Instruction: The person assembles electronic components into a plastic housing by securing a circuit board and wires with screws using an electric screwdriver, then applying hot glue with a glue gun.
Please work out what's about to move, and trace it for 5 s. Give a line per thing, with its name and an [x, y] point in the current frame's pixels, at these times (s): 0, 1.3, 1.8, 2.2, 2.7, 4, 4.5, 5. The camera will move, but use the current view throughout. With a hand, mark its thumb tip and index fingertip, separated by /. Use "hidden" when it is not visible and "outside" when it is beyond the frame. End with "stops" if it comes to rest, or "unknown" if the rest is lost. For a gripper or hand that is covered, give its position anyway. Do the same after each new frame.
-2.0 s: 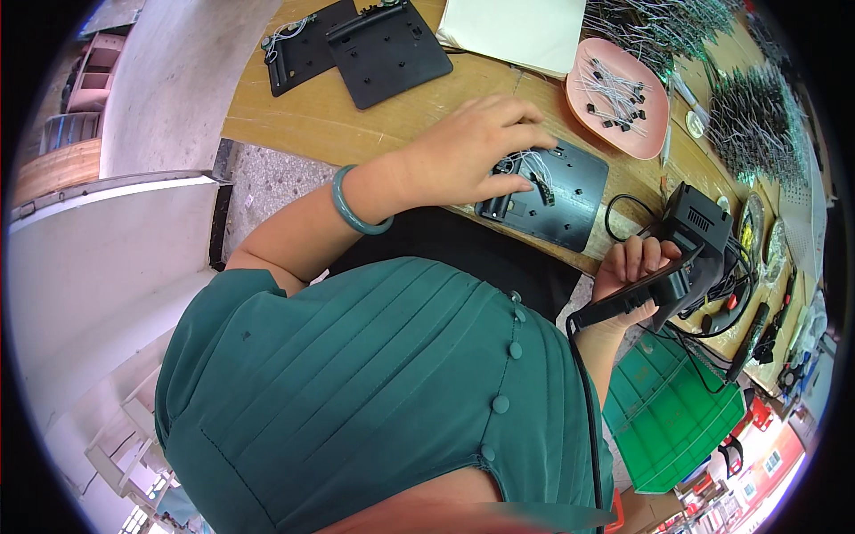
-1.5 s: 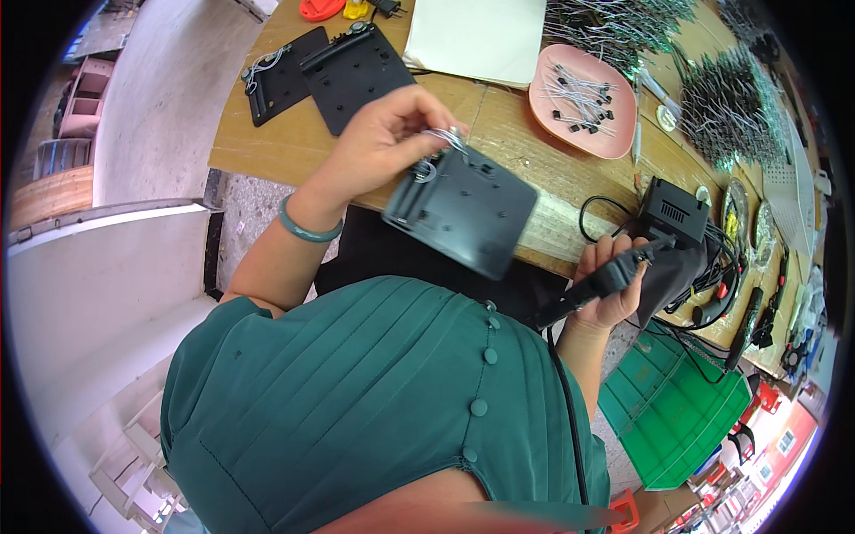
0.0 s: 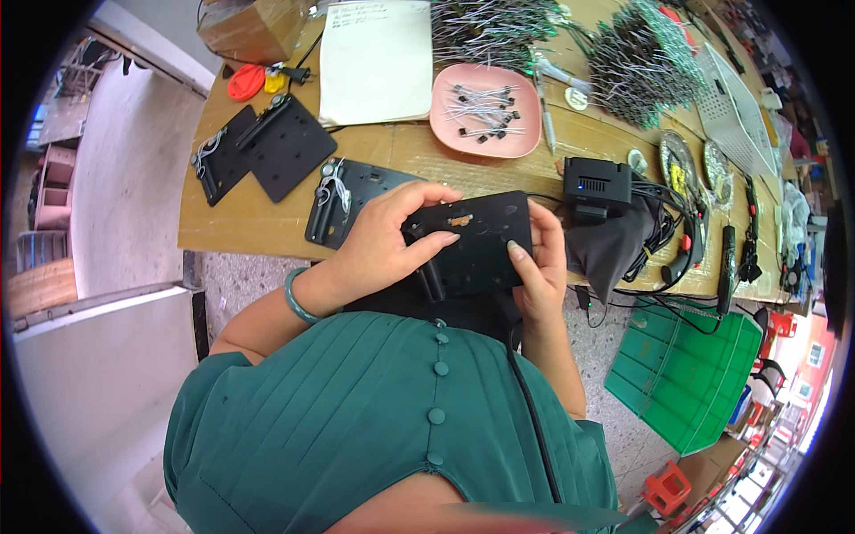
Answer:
black plastic housing without wires: [470, 246] [428, 216] [484, 249] [488, 250] [489, 252] [488, 258] [483, 259] [481, 254]
black electric screwdriver: [727, 270] [727, 270] [727, 270] [721, 263] [740, 350] [660, 323] [642, 283] [639, 284]
small copper-colored component: [460, 220] [393, 188] [477, 220] hidden hidden [490, 224] stops
left hand: [450, 239]/[451, 198] [393, 196]/[391, 166] [469, 227]/[473, 200] [477, 222]/[477, 199] [480, 225]/[478, 208] [456, 238]/[465, 206] [455, 238]/[446, 207] [451, 238]/[437, 219]
right hand: [509, 249]/[523, 201] [558, 226]/[595, 187] [719, 304]/[710, 296] [727, 298]/[715, 290] [745, 396]/[758, 362] [674, 409]/[731, 277] [665, 340]/[690, 222] [677, 347]/[690, 223]

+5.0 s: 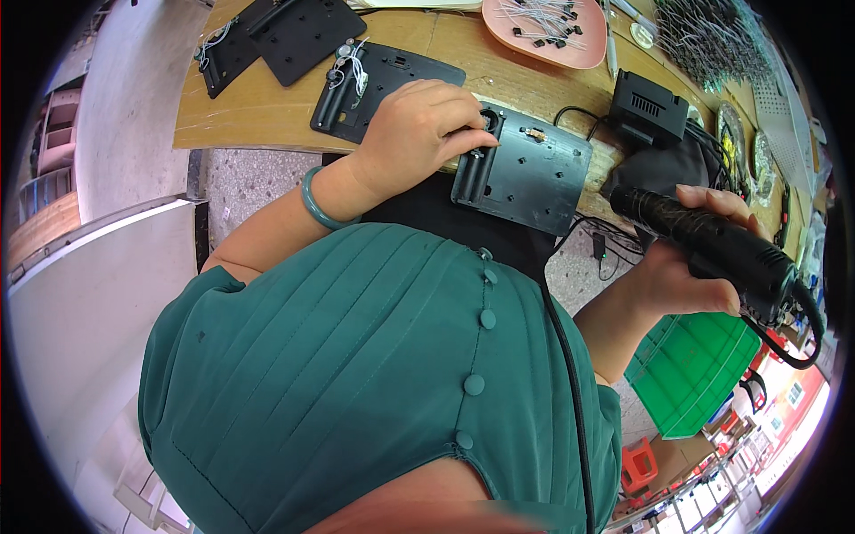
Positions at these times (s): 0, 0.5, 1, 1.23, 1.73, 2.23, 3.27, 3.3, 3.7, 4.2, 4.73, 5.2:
black plastic housing without wires: [522, 168] [524, 176] [527, 182] stops
black electric screwdriver: [705, 243] [712, 234] [690, 176] [682, 163] [673, 139] [669, 111] [665, 118] [665, 116] [648, 95] [674, 124] [682, 135] [675, 127]
left hand: [490, 145]/[477, 121] [519, 149]/[530, 118] [532, 139]/[536, 130] [531, 138]/[535, 129] [531, 137]/[535, 130] [535, 140]/[538, 132] [530, 146]/[531, 127] [531, 146]/[531, 128] [530, 146]/[530, 133] [537, 144]/[532, 133] stops
right hand: [732, 327]/[754, 199] [741, 314]/[751, 187] [745, 319]/[768, 128] [749, 296]/[757, 112] [747, 221]/[723, 73] [741, 173]/[690, 34] [770, 242]/[718, 55] [771, 245]/[719, 55] [735, 240]/[670, 22] [778, 268]/[722, 50] [774, 266]/[735, 76] [764, 255]/[712, 64]

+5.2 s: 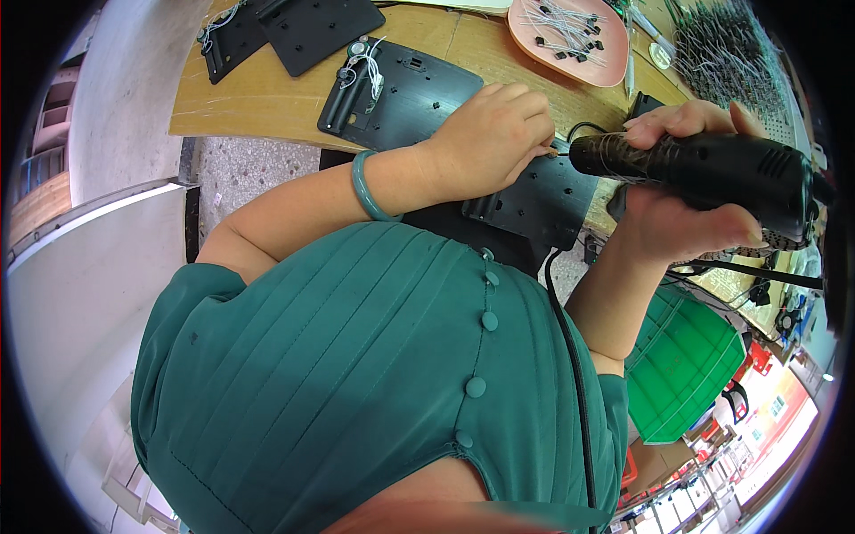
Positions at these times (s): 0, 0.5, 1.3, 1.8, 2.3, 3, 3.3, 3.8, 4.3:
black electric screwdriver: [695, 168] [698, 171] [698, 171] [700, 177] [744, 254] [722, 218] [754, 298] [755, 362] [747, 289]
left hand: [542, 150]/[540, 142] [545, 150]/[543, 141] [545, 152]/[543, 144] [544, 154]/[542, 146] [534, 150]/[535, 142] [574, 170]/[579, 162] [542, 106]/[544, 98] [530, 97]/[535, 90] [532, 158]/[537, 133]
right hand: [758, 290]/[732, 102] [755, 299]/[728, 101] [766, 274]/[720, 84] [763, 319]/[745, 110] [774, 388]/[814, 262] [774, 292]/[767, 216] [757, 352]/[763, 286] [717, 391]/[726, 359] [734, 292]/[724, 269]

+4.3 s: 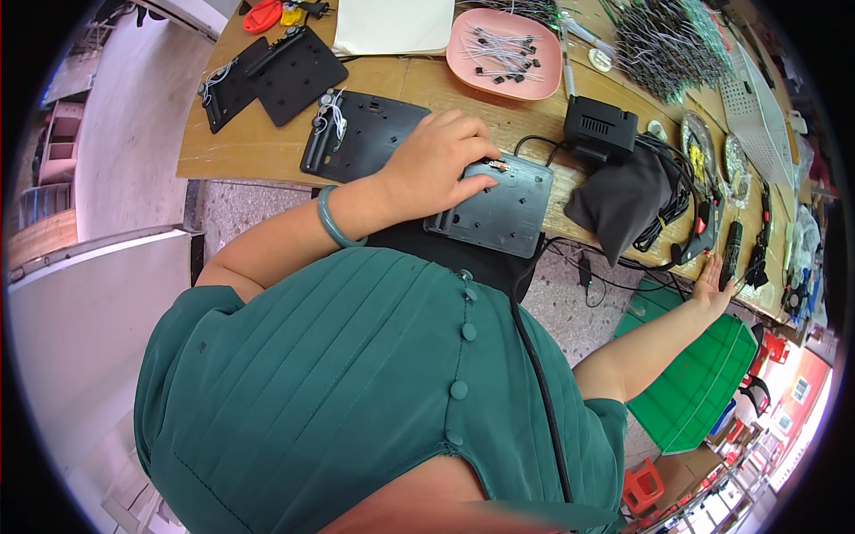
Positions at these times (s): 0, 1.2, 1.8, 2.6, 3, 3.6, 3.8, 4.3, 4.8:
black plastic housing without wires: [492, 203] [482, 222] [491, 225] [489, 227] [485, 225] stops
small copper-colored component: [497, 164] [496, 181] [498, 184] [501, 185] [501, 186] [501, 188] [500, 188] [484, 150] [473, 172]
left hand: [490, 178]/[492, 154] [485, 199]/[494, 172] [483, 199]/[491, 183] [486, 196]/[498, 176] [488, 189]/[505, 179] [490, 192]/[495, 181] [491, 192]/[497, 182] [476, 161]/[477, 150] [468, 178]/[466, 166]
right hand: [732, 282]/[718, 262] [500, 188]/[512, 184] [499, 203]/[514, 190] [510, 197]/[517, 190] [514, 199]/[519, 193] [511, 199]/[514, 181] [509, 198]/[512, 183] [506, 199]/[509, 190] [504, 197]/[518, 188]

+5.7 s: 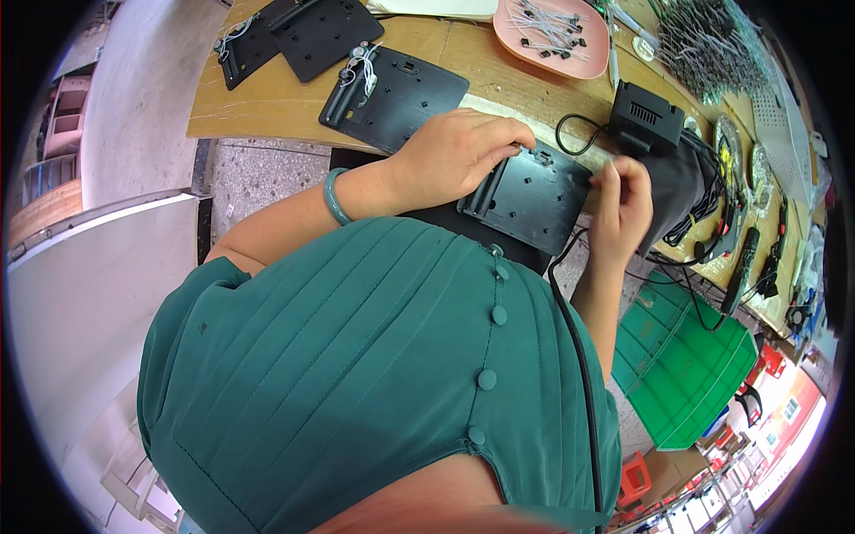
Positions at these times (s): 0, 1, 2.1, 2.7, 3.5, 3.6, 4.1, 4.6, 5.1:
black plastic housing with white wires: [394, 100] [394, 100] [399, 106] [436, 119] [432, 145] [430, 145] [439, 140] stops
black plastic housing without wires: [525, 195] [364, 43] [287, 7] [262, 16] [262, 16] [262, 16] [262, 16] [262, 16] [266, 8]
small copper-colored component: hidden hidden hidden [440, 124] [454, 98] [451, 98] [449, 95] [453, 96] [458, 96]
left hand: [513, 152]/[526, 142] [331, 25]/[363, 25] outside [427, 127]/[487, 35] [414, 120]/[428, 85] [413, 118]/[426, 85] [417, 113]/[423, 82] [419, 115]/[424, 77] [309, 29]/outside
right hand: [600, 167]/[604, 171] [513, 145]/[495, 113] [437, 162]/[462, 70] [466, 143]/[449, 115] [463, 102]/[466, 96] [463, 104]/[463, 95] [475, 108]/[460, 86] [480, 109]/[465, 88] [492, 121]/[495, 90]

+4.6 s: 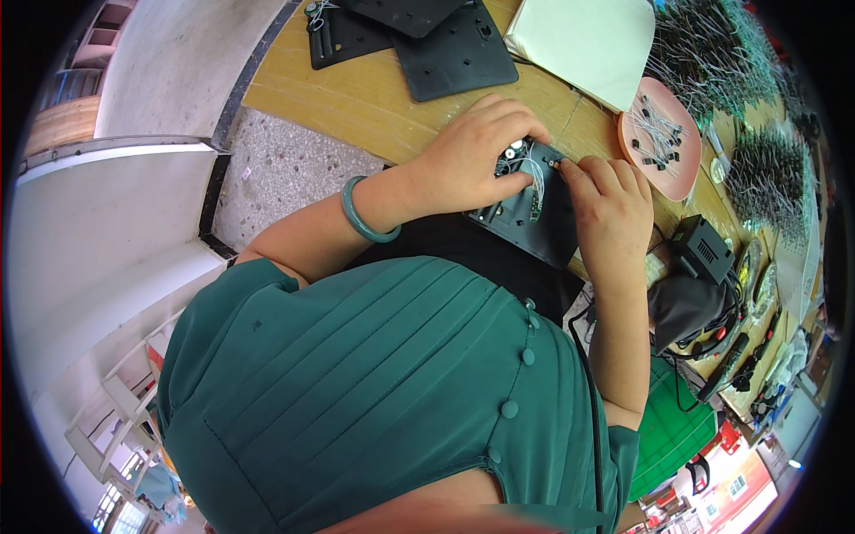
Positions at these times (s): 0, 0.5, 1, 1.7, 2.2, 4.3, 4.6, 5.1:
black plastic housing without wires: [410, 8] outside outside [482, 73] [434, 38] [434, 22] stops
black plastic housing with white wires and circuit board: [350, 36] [350, 36] [352, 32] [354, 28] [252, 61] [557, 257] [566, 245] [569, 220]
left hand: [522, 175]/[542, 141] [443, 39]/outside outside [343, 14]/outside [215, 52]/[204, 30] [564, 194]/[579, 176] [564, 186]/[582, 166] unknown
right hand: [577, 190]/[570, 164] [582, 202]/[596, 176] [618, 208]/[622, 191] [558, 101]/[532, 89] [504, 30]/[480, 35] [609, 243]/[623, 207] [608, 241]/[627, 211] [605, 238]/[629, 214]

